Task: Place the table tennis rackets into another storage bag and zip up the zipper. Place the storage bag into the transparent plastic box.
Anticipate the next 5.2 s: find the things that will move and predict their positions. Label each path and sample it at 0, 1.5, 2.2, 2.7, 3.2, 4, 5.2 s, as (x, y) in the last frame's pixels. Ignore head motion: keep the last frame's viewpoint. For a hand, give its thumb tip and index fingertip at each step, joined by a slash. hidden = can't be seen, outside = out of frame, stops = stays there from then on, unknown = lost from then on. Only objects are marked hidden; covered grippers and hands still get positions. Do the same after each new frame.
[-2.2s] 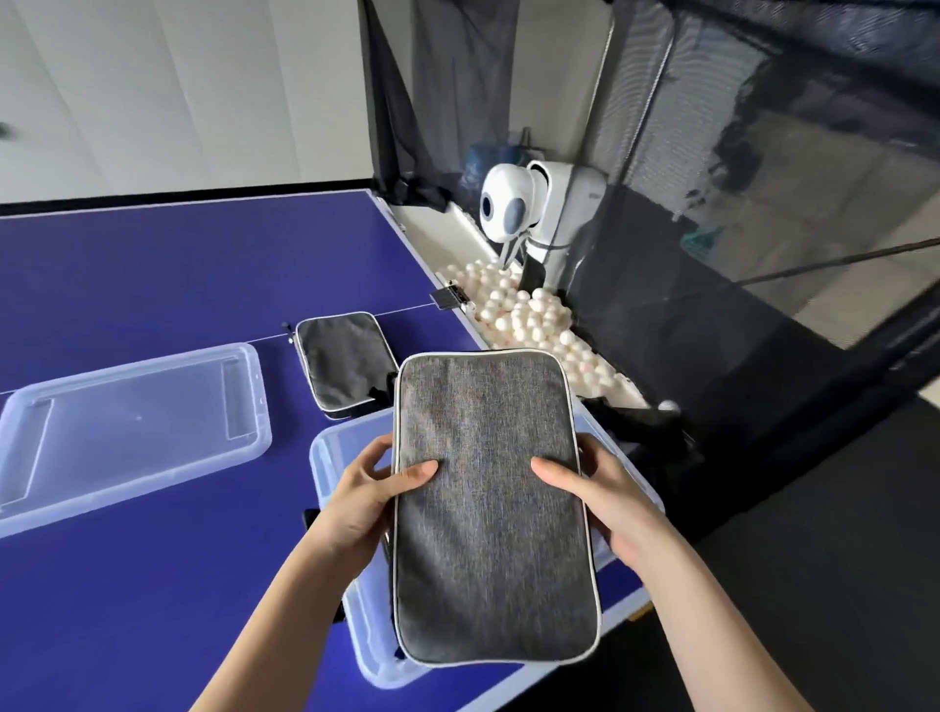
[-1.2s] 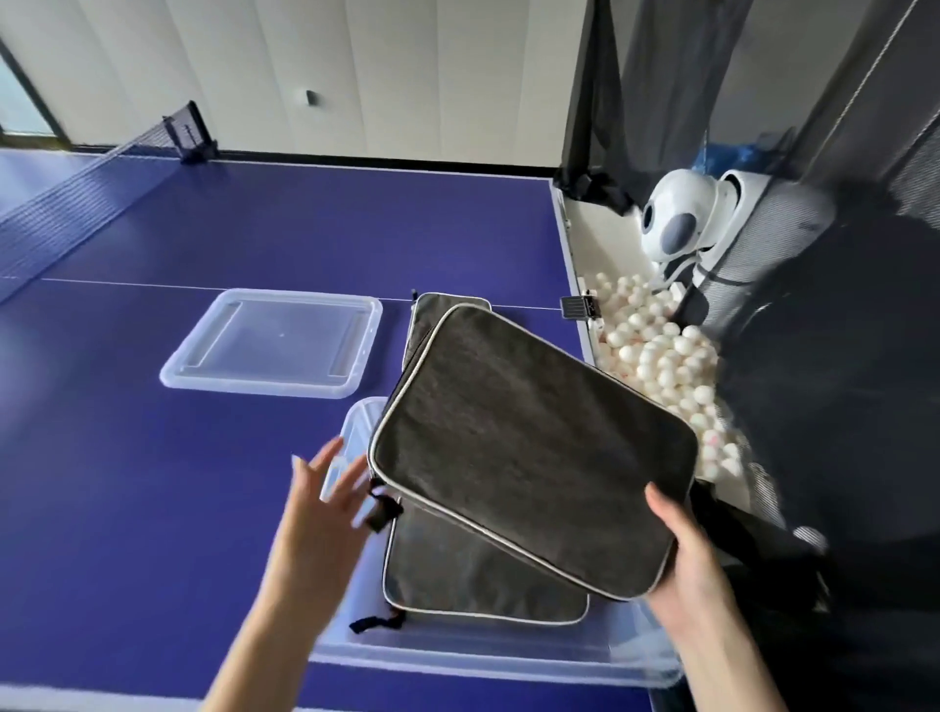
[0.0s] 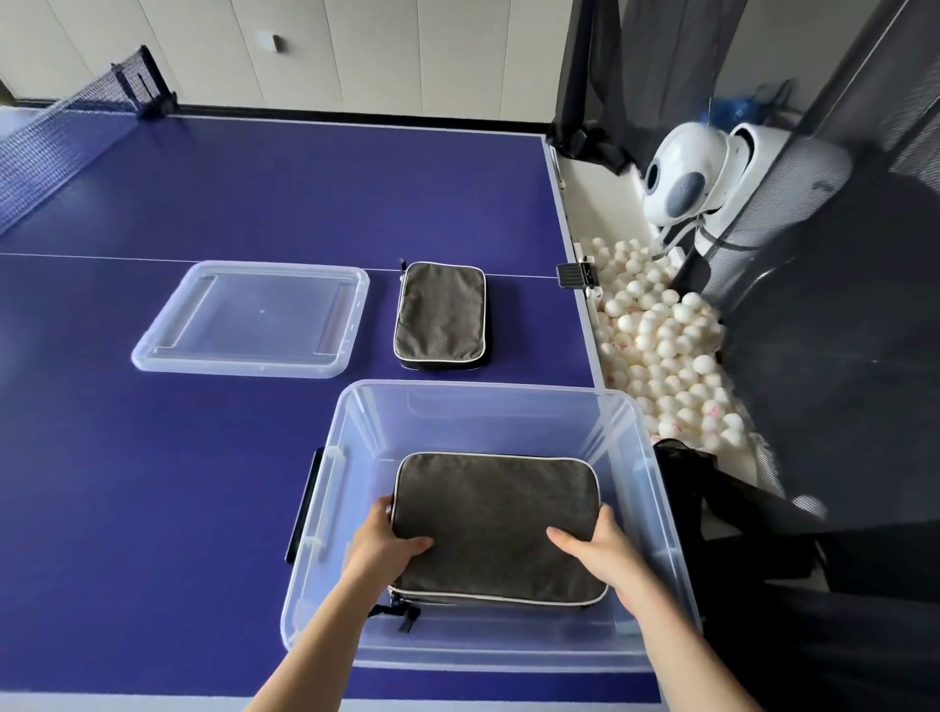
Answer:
gray zippered racket bag with white piping: (496, 527) (375, 546) hidden hidden hidden hidden hidden
left hand: (428, 543)/(401, 501) outside outside outside outside outside outside
right hand: (546, 531)/(579, 514) outside outside outside outside outside outside

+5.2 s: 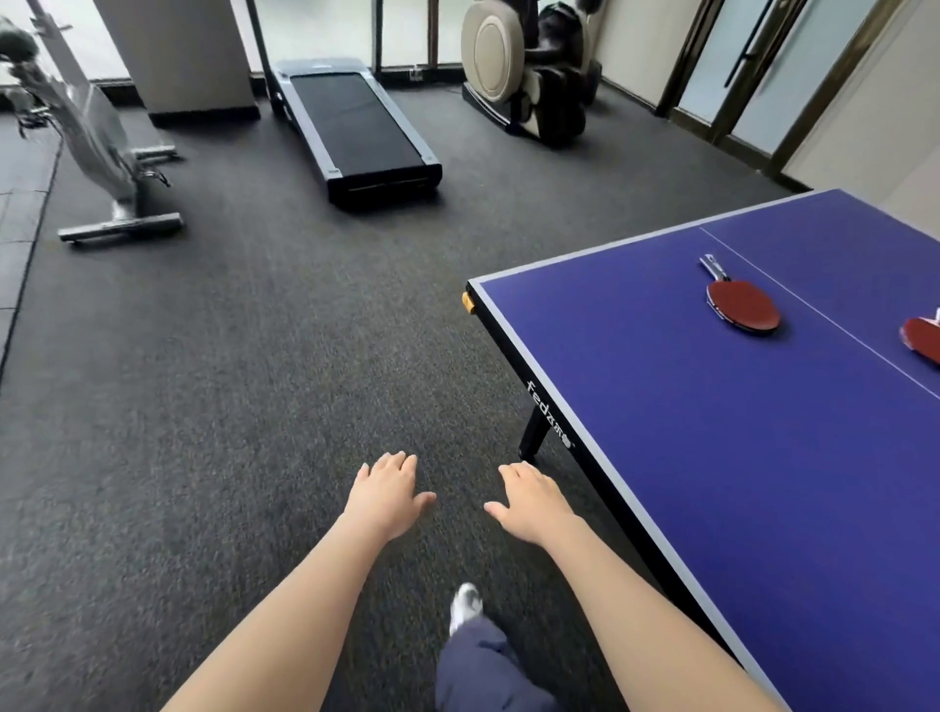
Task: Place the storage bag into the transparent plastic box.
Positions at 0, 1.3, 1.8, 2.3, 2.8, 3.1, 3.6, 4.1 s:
left hand: (433, 487)/(412, 447) (401, 208)/(397, 199) (459, 170)/(459, 162) (541, 161)/(551, 157) (602, 167)/(618, 168) (642, 182)/(660, 185) (700, 204)/(717, 211) (758, 231)/(774, 243)
right hand: (488, 499)/(504, 464) (431, 214)/(450, 208) (481, 179)/(500, 181) (553, 176)/(573, 185) (605, 181)/(624, 194) (648, 197)/(662, 213) (708, 229)/(711, 248) (726, 260)/(707, 273)

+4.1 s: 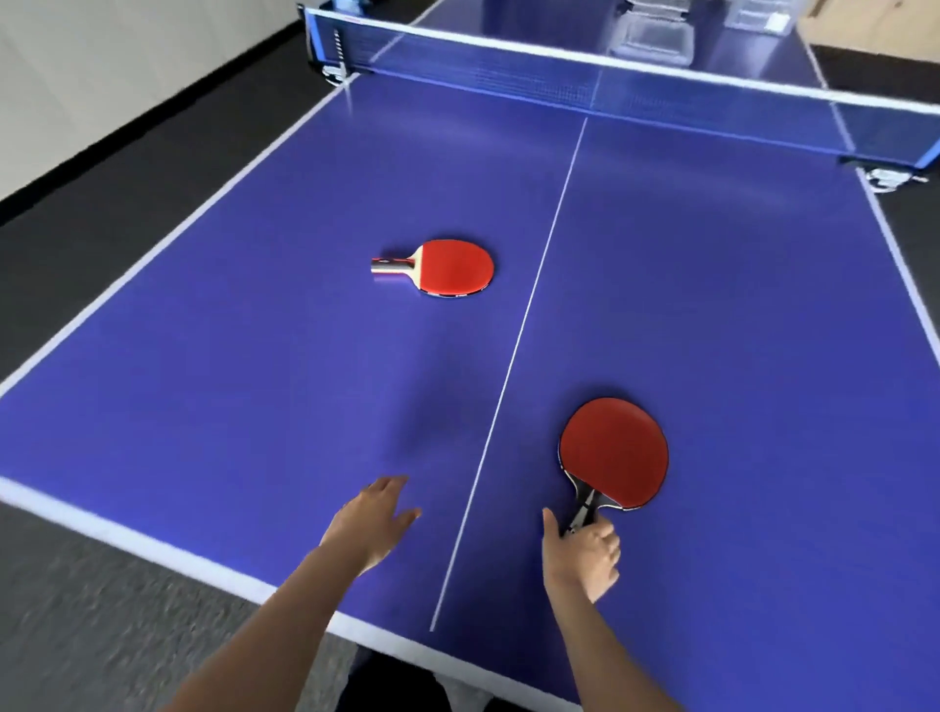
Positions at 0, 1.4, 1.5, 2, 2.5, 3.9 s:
red table tennis racket with black and silver handle: (611, 460) (554, 330) (551, 326) (527, 369) (470, 396) (470, 408)
red table tennis racket with red-striped handle: (445, 267) (443, 267) (443, 266) (430, 355) (420, 399) (453, 410)
left hand: (417, 503)/(404, 468) (399, 287)/(389, 278) (402, 293)/(389, 286) (412, 411)/(393, 419) (414, 447)/(431, 476) (438, 449)/(434, 451)
right hand: (548, 513)/(595, 526) (506, 366)/(518, 370) (503, 364)/(515, 368) (476, 428)/(490, 430) (429, 468)/(449, 469) (489, 426)/(520, 423)

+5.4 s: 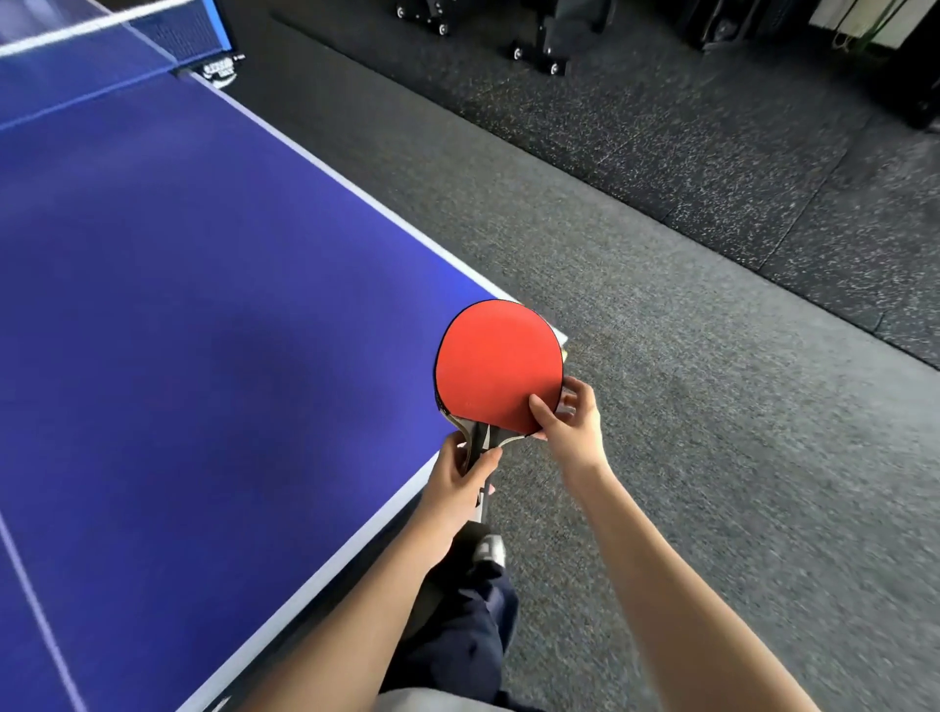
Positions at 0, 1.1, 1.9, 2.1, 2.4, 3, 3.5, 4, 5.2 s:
red table tennis racket with black and silver handle: (498, 376) (564, 166) (442, 78) (418, 62) (384, 24) (295, 3) outside outside (101, 93)
red table tennis racket with red-striped handle: (485, 389) (587, 139) (454, 42) (429, 25) outside outside outside outside (83, 29)
left hand: (500, 449)/(490, 445) (603, 181)/(595, 186) (476, 76)/(472, 81) (451, 58)/(448, 62) (416, 16)/(413, 20) outside outside outside (111, 44)/(118, 43)
right hand: (530, 398)/(553, 381) (598, 157)/(601, 154) (467, 62)/(468, 61) (441, 44)/(442, 44) (405, 5)/(405, 6) outside outside outside (87, 51)/(80, 53)

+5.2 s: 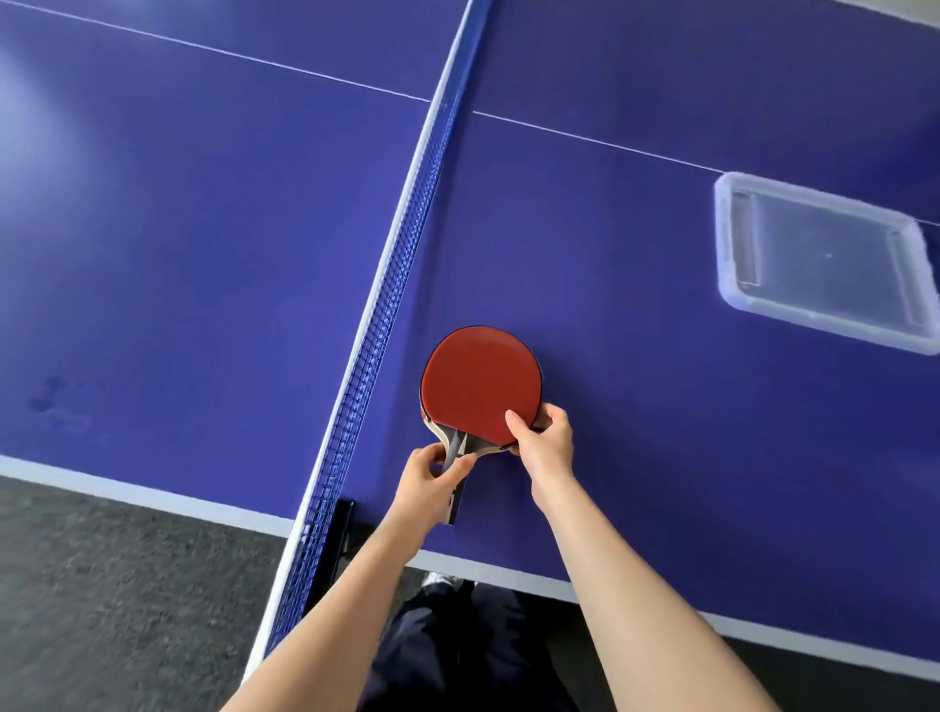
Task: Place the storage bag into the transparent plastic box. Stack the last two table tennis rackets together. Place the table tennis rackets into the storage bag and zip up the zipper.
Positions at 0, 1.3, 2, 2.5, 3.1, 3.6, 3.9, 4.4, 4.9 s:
left hand: (473, 451)/(461, 462) (594, 482)/(583, 411) outside outside outside outside outside outside outside
right hand: (509, 411)/(530, 405) (661, 509)/(690, 464) outside outside outside outside outside outside outside

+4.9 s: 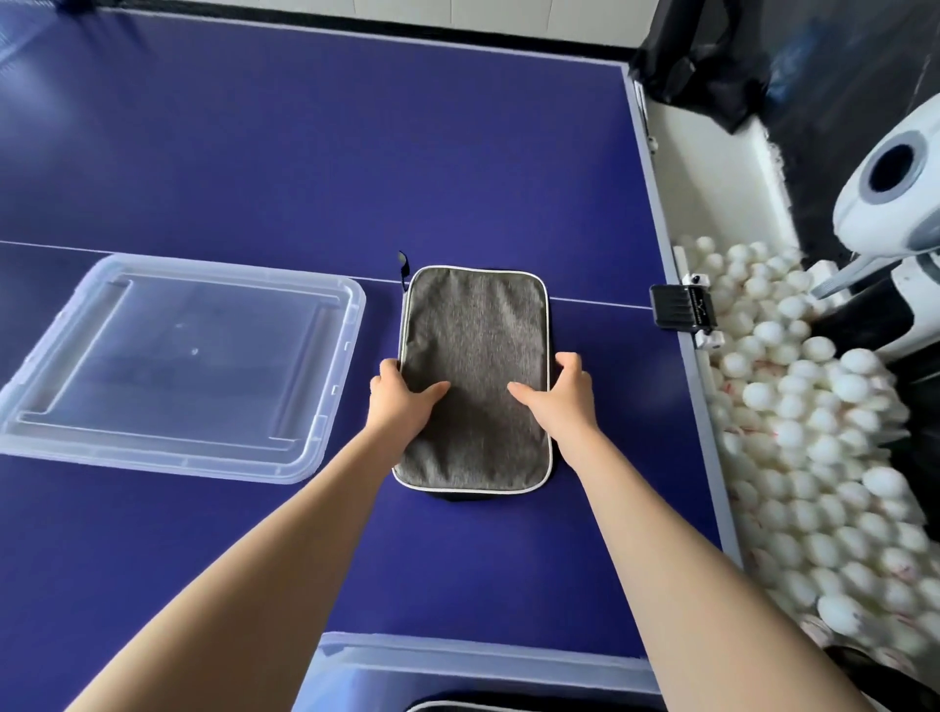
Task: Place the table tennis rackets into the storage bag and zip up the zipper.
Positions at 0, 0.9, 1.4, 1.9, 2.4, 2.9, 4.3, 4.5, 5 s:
gray zippered racket bag with white piping: (474, 379) outside hidden hidden outside outside outside outside outside
left hand: (447, 380)/(404, 366) outside unknown
right hand: (511, 381)/(556, 356) outside unknown

